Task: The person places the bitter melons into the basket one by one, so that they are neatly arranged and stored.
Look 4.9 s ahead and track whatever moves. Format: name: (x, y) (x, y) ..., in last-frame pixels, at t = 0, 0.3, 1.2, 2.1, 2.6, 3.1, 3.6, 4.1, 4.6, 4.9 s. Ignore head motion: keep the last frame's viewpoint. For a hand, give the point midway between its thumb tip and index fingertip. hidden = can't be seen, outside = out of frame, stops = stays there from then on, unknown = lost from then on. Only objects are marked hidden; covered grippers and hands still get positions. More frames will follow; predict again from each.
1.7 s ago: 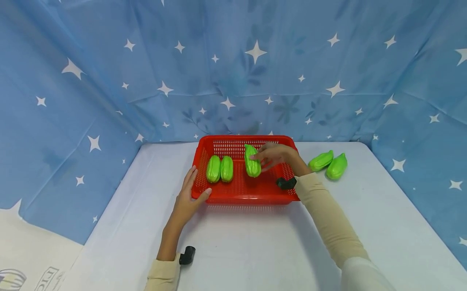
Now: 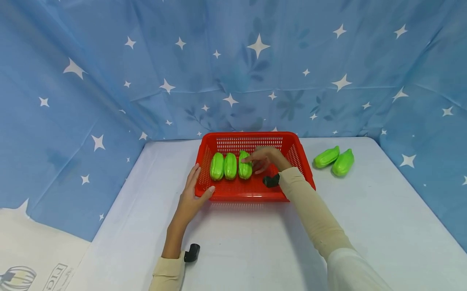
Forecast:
right hand: (249, 163) (248, 163) (247, 163) (248, 163) (248, 162) (253, 157) (270, 147) (320, 138) (366, 152) (363, 162)

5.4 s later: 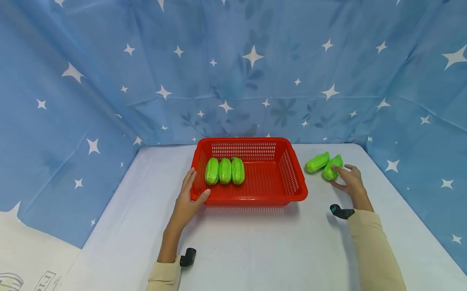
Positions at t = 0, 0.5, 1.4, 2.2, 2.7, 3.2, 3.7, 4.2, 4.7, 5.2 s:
green bitter melon: (333, 168) (333, 168) (335, 166) (343, 163) (346, 160) (346, 154) (332, 145) (307, 138) (287, 140) (270, 145)
right hand: (346, 165) (343, 165) (344, 165) (347, 163) (348, 159) (349, 150) (340, 138) (314, 133) (295, 134) (276, 139)

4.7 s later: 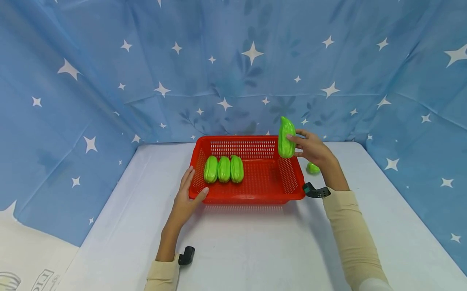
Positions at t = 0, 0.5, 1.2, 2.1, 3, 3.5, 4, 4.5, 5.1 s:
green bitter melon: (287, 138) (270, 144) (258, 156) (253, 168) stops
right hand: (294, 133) (276, 138) (261, 152) (254, 164) (252, 165) (252, 165) (253, 165) (257, 160) (274, 144)

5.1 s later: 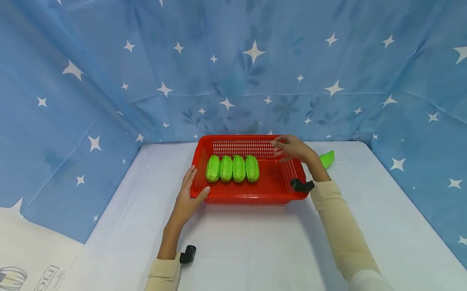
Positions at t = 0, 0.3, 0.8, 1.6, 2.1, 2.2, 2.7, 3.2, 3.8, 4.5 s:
green bitter melon: (325, 160) (325, 160) (325, 160) (321, 162) (321, 162) (322, 162) (324, 163) (329, 156) (329, 154) (325, 150)
right hand: (276, 143) (301, 136) (339, 147) (329, 157) (324, 156) (325, 155) (330, 155) (336, 148) (340, 143) (340, 139)

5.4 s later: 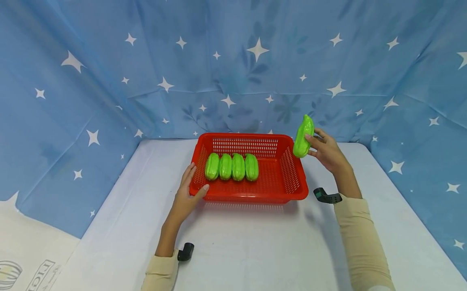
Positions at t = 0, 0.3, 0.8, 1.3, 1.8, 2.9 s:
green bitter melon: (304, 137) (292, 140) (280, 146) (271, 151) (269, 158) hidden
right hand: (311, 132) (299, 134) (285, 140) (275, 146) (271, 155) unknown

